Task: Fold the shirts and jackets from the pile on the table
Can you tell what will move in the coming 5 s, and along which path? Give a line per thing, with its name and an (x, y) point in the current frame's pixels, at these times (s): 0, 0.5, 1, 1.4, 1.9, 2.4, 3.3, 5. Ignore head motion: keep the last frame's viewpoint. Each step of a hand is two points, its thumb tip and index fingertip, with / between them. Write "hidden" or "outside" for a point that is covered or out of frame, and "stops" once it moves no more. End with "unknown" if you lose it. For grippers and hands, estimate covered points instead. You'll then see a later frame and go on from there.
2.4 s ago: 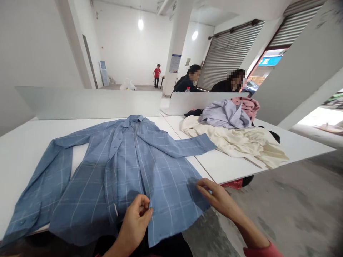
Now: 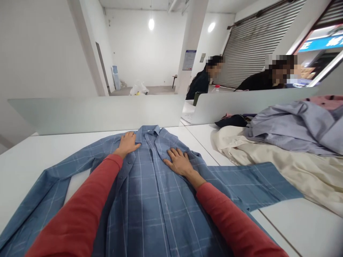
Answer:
blue checked shirt: (147, 193) (146, 188) (151, 192) (157, 227) (158, 251) outside outside outside
left hand: (140, 144)/(135, 137) (141, 127)/(138, 127) (144, 129)/(143, 132) outside outside outside outside unknown
right hand: (164, 159)/(167, 151) (165, 159)/(167, 151) (165, 159)/(167, 152) (169, 168)/(170, 163) outside outside outside outside

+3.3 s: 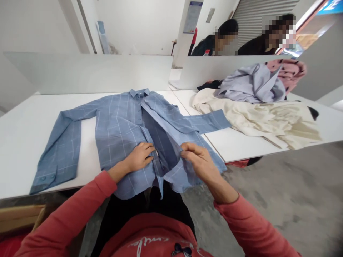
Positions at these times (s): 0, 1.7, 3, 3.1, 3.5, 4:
blue checked shirt: (146, 134) (144, 143) (141, 146) (142, 145) (139, 139) (141, 133)
left hand: (153, 157)/(157, 151) (79, 211)/(75, 214) (76, 216)/(75, 213) (75, 218)/(75, 212) (137, 195)/(145, 184) (142, 176)/(146, 178)
right hand: (179, 154)/(182, 159) (225, 168)/(224, 169) (167, 170)/(165, 163) (167, 171)/(165, 164) (175, 162)/(173, 154) (161, 182)/(156, 180)

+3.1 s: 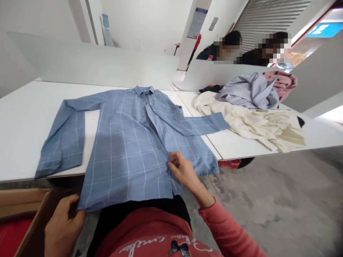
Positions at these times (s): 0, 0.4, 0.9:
blue checked shirt: (147, 138) (147, 130) (148, 126)
left hand: (80, 204)/(78, 198) (145, 183)/(152, 173) (148, 167)/(151, 169)
right hand: (171, 163)/(169, 157) (181, 154)/(179, 147) (166, 173)/(161, 171)

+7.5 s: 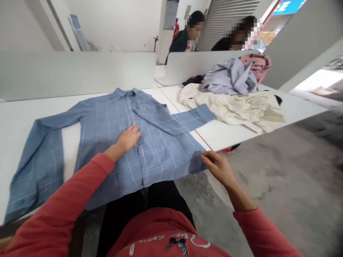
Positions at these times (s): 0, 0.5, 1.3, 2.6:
left hand: (135, 138)/(139, 138) (142, 154)/(143, 151) (135, 180)/(139, 172) (149, 138)/(150, 134)
right hand: (199, 156)/(199, 159) (192, 175)/(192, 178) (163, 183)/(162, 175) (183, 178)/(177, 175)

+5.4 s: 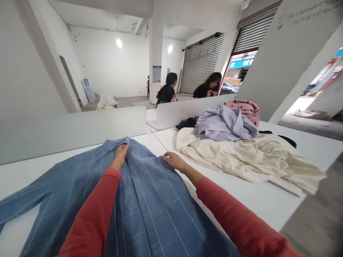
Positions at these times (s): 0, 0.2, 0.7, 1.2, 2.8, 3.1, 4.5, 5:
blue checked shirt: (126, 203) (129, 195) (131, 198) (129, 208) hidden outside (118, 193) (120, 188)
left hand: (129, 143)/(130, 145) (135, 147)/(134, 144) (137, 149)/(133, 141) (140, 146)/(138, 141) outside outside/(110, 223) unknown
right hand: (162, 158)/(163, 159) (162, 158)/(161, 160) (170, 159)/(170, 158) outside outside outside (153, 131)/(151, 131) (151, 145)/(148, 146)

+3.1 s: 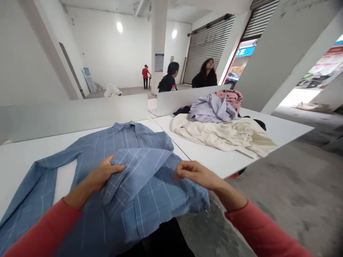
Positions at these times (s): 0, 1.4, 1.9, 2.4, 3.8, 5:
blue checked shirt: (126, 175) (128, 162) (129, 159) (128, 158) (130, 159) (129, 155)
right hand: (176, 174)/(178, 177) (153, 115)/(152, 116) (152, 127)/(149, 128) (154, 119)/(153, 118) (151, 136)/(152, 133) (143, 134)/(143, 131)

